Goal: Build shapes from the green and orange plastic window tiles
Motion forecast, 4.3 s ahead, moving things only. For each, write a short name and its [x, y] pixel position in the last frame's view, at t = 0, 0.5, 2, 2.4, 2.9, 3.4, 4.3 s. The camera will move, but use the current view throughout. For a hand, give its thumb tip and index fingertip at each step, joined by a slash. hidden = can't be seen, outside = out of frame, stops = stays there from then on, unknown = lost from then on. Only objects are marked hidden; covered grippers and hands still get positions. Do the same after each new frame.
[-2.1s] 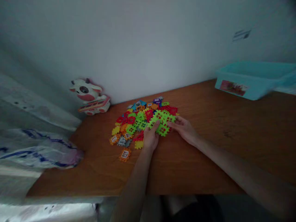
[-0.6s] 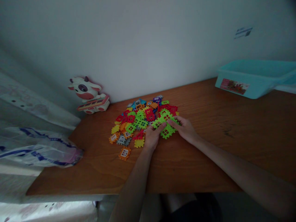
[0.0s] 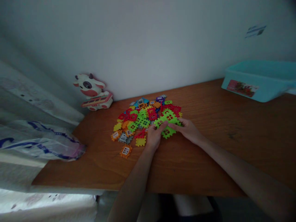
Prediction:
green four-window tile panel: [167, 123] [167, 125] [167, 128] [168, 129] [169, 127] stops
left hand: [167, 122]/[167, 121] [169, 123]/[168, 124] [168, 123]/[165, 131] [168, 123]/[167, 129] [170, 124]/[168, 123] stops
right hand: [168, 125]/[168, 124] [168, 127]/[168, 128] [167, 133]/[166, 129] [167, 130]/[168, 127] [168, 125]/[170, 123] stops

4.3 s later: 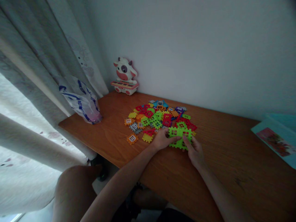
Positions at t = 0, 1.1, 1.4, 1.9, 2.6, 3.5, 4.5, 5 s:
green four-window tile panel: [180, 138] [173, 156] [171, 154] [168, 155] [171, 153] [173, 155] stops
bunch of green window tiles: [158, 117] [158, 117] [158, 117] [158, 117] [158, 117] [159, 114] [153, 111] [155, 111]
small stack of green window tiles: [146, 121] [146, 121] [146, 121] [146, 121] hidden [158, 127] stops
left hand: [182, 139]/[178, 135] [172, 130]/[174, 132] [167, 125]/[169, 126] [170, 130]/[172, 131] [150, 122]/[149, 116] [158, 124]/[156, 120] stops
right hand: [182, 136]/[182, 139] [177, 145]/[178, 145] [160, 159]/[161, 140] [160, 151]/[161, 139] [170, 142]/[170, 139] [159, 115]/[163, 117] [147, 110]/[150, 110] [148, 111]/[154, 111]

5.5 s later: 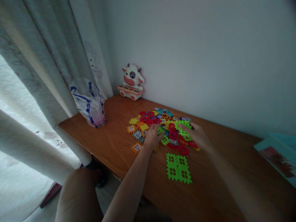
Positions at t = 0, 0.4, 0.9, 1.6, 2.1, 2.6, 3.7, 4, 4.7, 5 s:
green four-window tile panel: [178, 167] [178, 167] [178, 167] [178, 167] [178, 167] [191, 178] [195, 178] [195, 179] stops
bunch of green window tiles: [184, 129] [204, 156] [215, 156] [210, 151] [204, 151] stops
small stack of green window tiles: [160, 131] [178, 142] [198, 165] [188, 147] [186, 146] [186, 146] [186, 146] [186, 146] [185, 147] [188, 148]
left hand: [163, 132]/[161, 125] [184, 148]/[181, 136] [205, 176]/[203, 161] [192, 152]/[194, 144] [200, 200]/[205, 173] [182, 172]/[179, 165] [194, 192]/[186, 167] [197, 203]/[203, 176] [188, 155]/[186, 143] [191, 155]/[190, 144]
right hand: [180, 124]/[180, 126] [202, 150]/[201, 148] [216, 148]/[212, 149] [211, 150]/[214, 142] [208, 157]/[210, 160] [200, 184]/[204, 176] [199, 182]/[196, 167] [202, 157]/[205, 151] [207, 154]/[209, 149] [207, 155]/[208, 153]

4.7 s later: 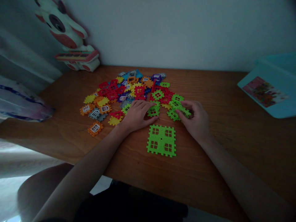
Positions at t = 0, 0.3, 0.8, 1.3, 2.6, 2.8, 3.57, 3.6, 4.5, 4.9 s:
green window tile: [184, 111] [182, 113] [182, 114] [186, 133] [187, 137] [186, 139] [185, 139] [185, 140] [184, 134] [184, 137]
green window tile: hidden hidden [142, 108] [145, 106] [157, 125] [157, 125] [157, 120] [157, 122] [157, 119] [158, 121]
left hand: [157, 117]/[155, 105] [158, 116]/[156, 105] [147, 110]/[148, 106] [144, 112]/[153, 105] [159, 140]/[164, 120] [158, 140]/[164, 120] [158, 144]/[163, 123] [158, 143]/[163, 123] [157, 138]/[162, 122] [158, 139]/[163, 124]
right hand: [177, 110]/[180, 104] [176, 111]/[177, 109] [175, 115]/[172, 109] [183, 139]/[185, 125] [180, 142]/[187, 135] [182, 142]/[190, 132] [181, 144]/[185, 129] [180, 144]/[185, 129] [185, 141]/[181, 126] [180, 142]/[180, 126]

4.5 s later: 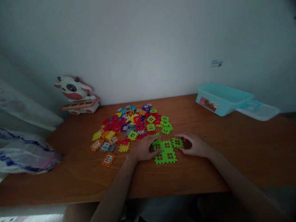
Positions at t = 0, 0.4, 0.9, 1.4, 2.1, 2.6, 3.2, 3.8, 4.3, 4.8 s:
green window tile: [156, 136] [157, 139] [156, 138] [156, 138] [158, 137] [152, 133] [152, 131] [157, 133] [158, 135] [156, 134]
left hand: [160, 151]/[160, 138] [161, 152]/[161, 139] [161, 152]/[161, 140] [162, 154]/[161, 141] [163, 148]/[162, 138] [154, 135]/[153, 134] [150, 136]/[152, 130] [153, 137]/[153, 132] stops
right hand: [180, 148]/[173, 137] [177, 149]/[173, 137] [177, 151]/[172, 147] [176, 151]/[173, 150] [175, 137]/[172, 136] [170, 133]/[172, 137] [173, 127]/[175, 132] [173, 128]/[175, 133] [173, 129]/[175, 133] [173, 126]/[177, 133]

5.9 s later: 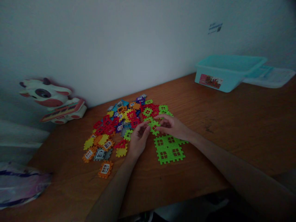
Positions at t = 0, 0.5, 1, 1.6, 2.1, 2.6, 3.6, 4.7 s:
green window tile: [155, 127] [158, 131] [159, 132] [163, 136] stops
green window tile: hidden hidden hidden [169, 120] [169, 117] [163, 116] [151, 129] [161, 151]
left hand: [150, 127]/[149, 123] [160, 144]/[158, 131] [161, 144]/[159, 140] [163, 147]/[162, 136] [166, 151]/[164, 133] [154, 134]/[152, 125] [150, 128]/[149, 124] [162, 150]/[163, 145]
right hand: [156, 129]/[154, 121] [156, 131]/[154, 128] [156, 132]/[154, 128] [162, 119]/[163, 118] [165, 121]/[166, 111] [161, 118]/[163, 117] [150, 139]/[151, 131] [158, 126]/[160, 126]

